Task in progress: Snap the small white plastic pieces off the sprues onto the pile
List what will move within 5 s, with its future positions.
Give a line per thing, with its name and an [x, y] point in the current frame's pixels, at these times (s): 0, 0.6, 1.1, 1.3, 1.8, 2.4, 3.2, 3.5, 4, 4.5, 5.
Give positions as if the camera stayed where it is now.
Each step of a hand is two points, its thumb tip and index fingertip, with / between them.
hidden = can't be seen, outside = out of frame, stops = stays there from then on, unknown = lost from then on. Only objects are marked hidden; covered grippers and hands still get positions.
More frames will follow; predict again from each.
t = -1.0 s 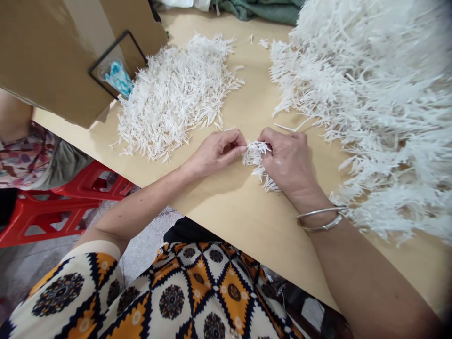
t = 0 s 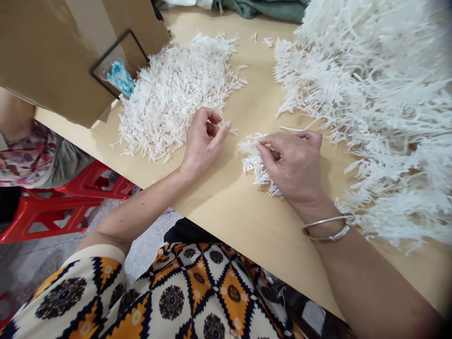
white branched plastic sprue: [257, 161] [257, 161] [284, 150] [269, 156] [258, 161] [278, 153] [275, 155] [274, 155] [275, 152] [264, 155] [263, 153]
left hand: [233, 121]/[222, 125] [241, 141]/[233, 152] [238, 126]/[229, 136] [229, 122]/[218, 105] [247, 143]/[243, 149] [236, 128]/[226, 133] [258, 186]/[264, 176] [230, 128]/[233, 125] [241, 123]/[242, 117] [263, 131]/[257, 138] [263, 130]/[256, 138]
right hand: [262, 144]/[256, 147] [261, 146]/[257, 152] [294, 134]/[290, 136] [275, 139]/[273, 143] [263, 145]/[260, 150] [287, 137]/[284, 139] [284, 135]/[281, 141] [284, 137]/[281, 141] [287, 134]/[284, 138] [274, 139]/[269, 143] [272, 137]/[269, 144]

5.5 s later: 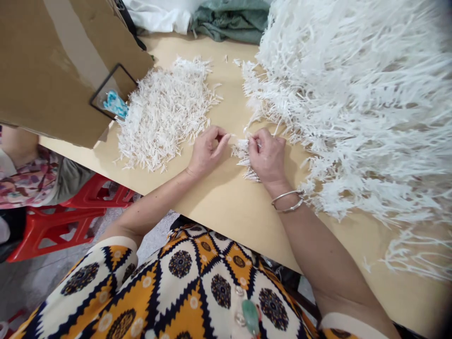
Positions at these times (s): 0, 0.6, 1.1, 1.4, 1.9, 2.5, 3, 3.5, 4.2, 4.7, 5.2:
left hand: [231, 135]/[225, 141] [236, 140]/[231, 134] [240, 146]/[233, 151] [241, 147]/[233, 152] [245, 159]/[238, 160] [235, 140]/[231, 147] [236, 141]/[235, 148] [235, 140]/[234, 145] [242, 148]/[237, 152] [223, 130]/[213, 137] [213, 133]/[213, 121]
right hand: [250, 139]/[249, 144] [248, 142]/[247, 145] [247, 141]/[246, 147] [246, 141]/[245, 146] [255, 137]/[253, 142] [260, 138]/[262, 132] [251, 145]/[244, 128] [242, 145]/[245, 138] [244, 147]/[245, 144] [267, 135]/[272, 133] [254, 139]/[252, 135]

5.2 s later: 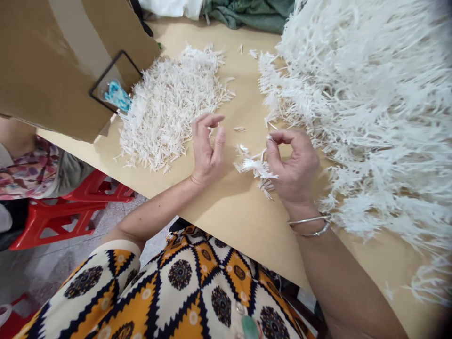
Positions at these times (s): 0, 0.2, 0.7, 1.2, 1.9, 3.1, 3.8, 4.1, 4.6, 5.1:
white branched plastic sprue: [257, 167] [258, 167] [253, 169] [254, 168] [251, 171] [273, 172] [268, 142] [258, 153] [259, 153] [253, 159]
left hand: [224, 134]/[224, 120] [207, 126]/[206, 114] [219, 135]/[213, 135] [248, 146]/[247, 149] [248, 147]/[246, 152] [259, 162]/[258, 155] [256, 152]/[252, 142] [250, 143]/[245, 131] [252, 146]/[245, 144] [249, 142]/[243, 146]
right hand: [270, 142]/[268, 138] [274, 141]/[273, 128] [263, 148]/[251, 144] [251, 151]/[255, 141] [256, 151]/[251, 147] unknown

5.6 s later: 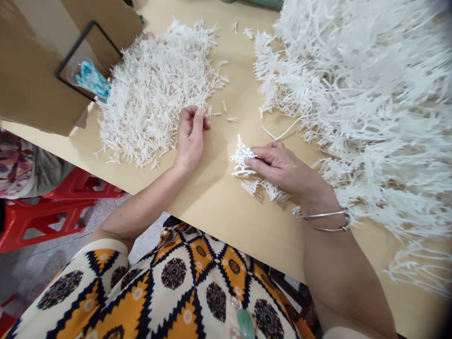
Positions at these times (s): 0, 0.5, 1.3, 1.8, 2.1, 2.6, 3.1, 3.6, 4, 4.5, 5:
white branched plastic sprue: [245, 160] [247, 162] [246, 161] [251, 159] [253, 163] [256, 153] [266, 146] [253, 161] [253, 164] [253, 158] [268, 144]
left hand: [204, 113]/[207, 111] [251, 145]/[240, 143] [241, 131]/[232, 137] [241, 135]/[242, 128] [254, 149]/[249, 146] [252, 148]/[244, 144] [242, 141]/[240, 137] [249, 145]/[252, 141] [253, 149]/[247, 148] [254, 152]/[242, 154] [238, 133]/[235, 129]
right hand: [243, 162]/[261, 172] [243, 159]/[262, 170] [244, 160]/[263, 170] [249, 156]/[266, 168] [250, 159]/[262, 171] [258, 146]/[268, 158] [269, 133]/[277, 147] [252, 150]/[262, 162] [249, 153]/[257, 163] [254, 139]/[263, 152] [275, 132]/[282, 146]

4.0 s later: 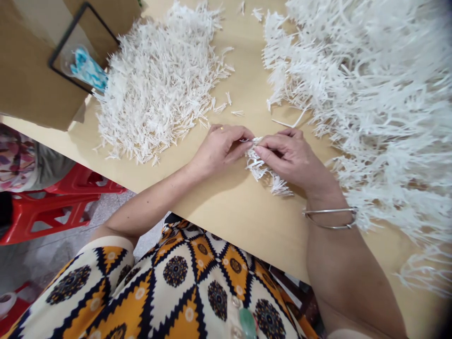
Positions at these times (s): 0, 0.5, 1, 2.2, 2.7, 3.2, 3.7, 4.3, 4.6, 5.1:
white branched plastic sprue: [258, 160] [259, 154] [276, 139] [251, 158] [275, 144] [259, 143] [255, 150] [270, 144] [258, 140] [256, 143]
left hand: [259, 144]/[252, 143] [260, 147]/[246, 150] [243, 127]/[239, 123] [245, 135]/[246, 139] [255, 146]/[254, 150] [239, 117]/[234, 117] [251, 133]/[244, 139] [233, 113]/[226, 113] [253, 133]/[246, 126] [259, 138]/[241, 142]
right hand: [254, 149]/[262, 160] [260, 134]/[270, 147] [284, 126]/[290, 141] [254, 148]/[255, 156] [282, 123]/[284, 135] [262, 139]/[266, 150] [258, 141]/[258, 149] [280, 127]/[281, 138] [257, 139]/[260, 144] [261, 135]/[263, 143]

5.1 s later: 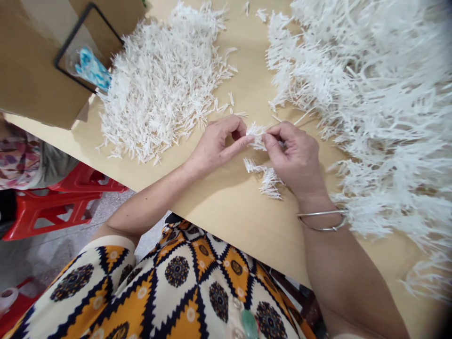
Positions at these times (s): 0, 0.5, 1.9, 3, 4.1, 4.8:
white branched plastic sprue: [258, 144] [268, 142] [259, 145] [261, 148] [285, 143] [278, 137]
left hand: [262, 140]/[243, 143] [251, 129]/[238, 115] [261, 139]/[255, 131] [262, 140]/[247, 146] [263, 149]/[250, 154] [243, 123]/[229, 89]
right hand: [264, 137]/[266, 145] [273, 133]/[277, 143] [260, 137]/[263, 147] [263, 132]/[264, 142] [294, 119]/[301, 132] [284, 124]/[283, 132]

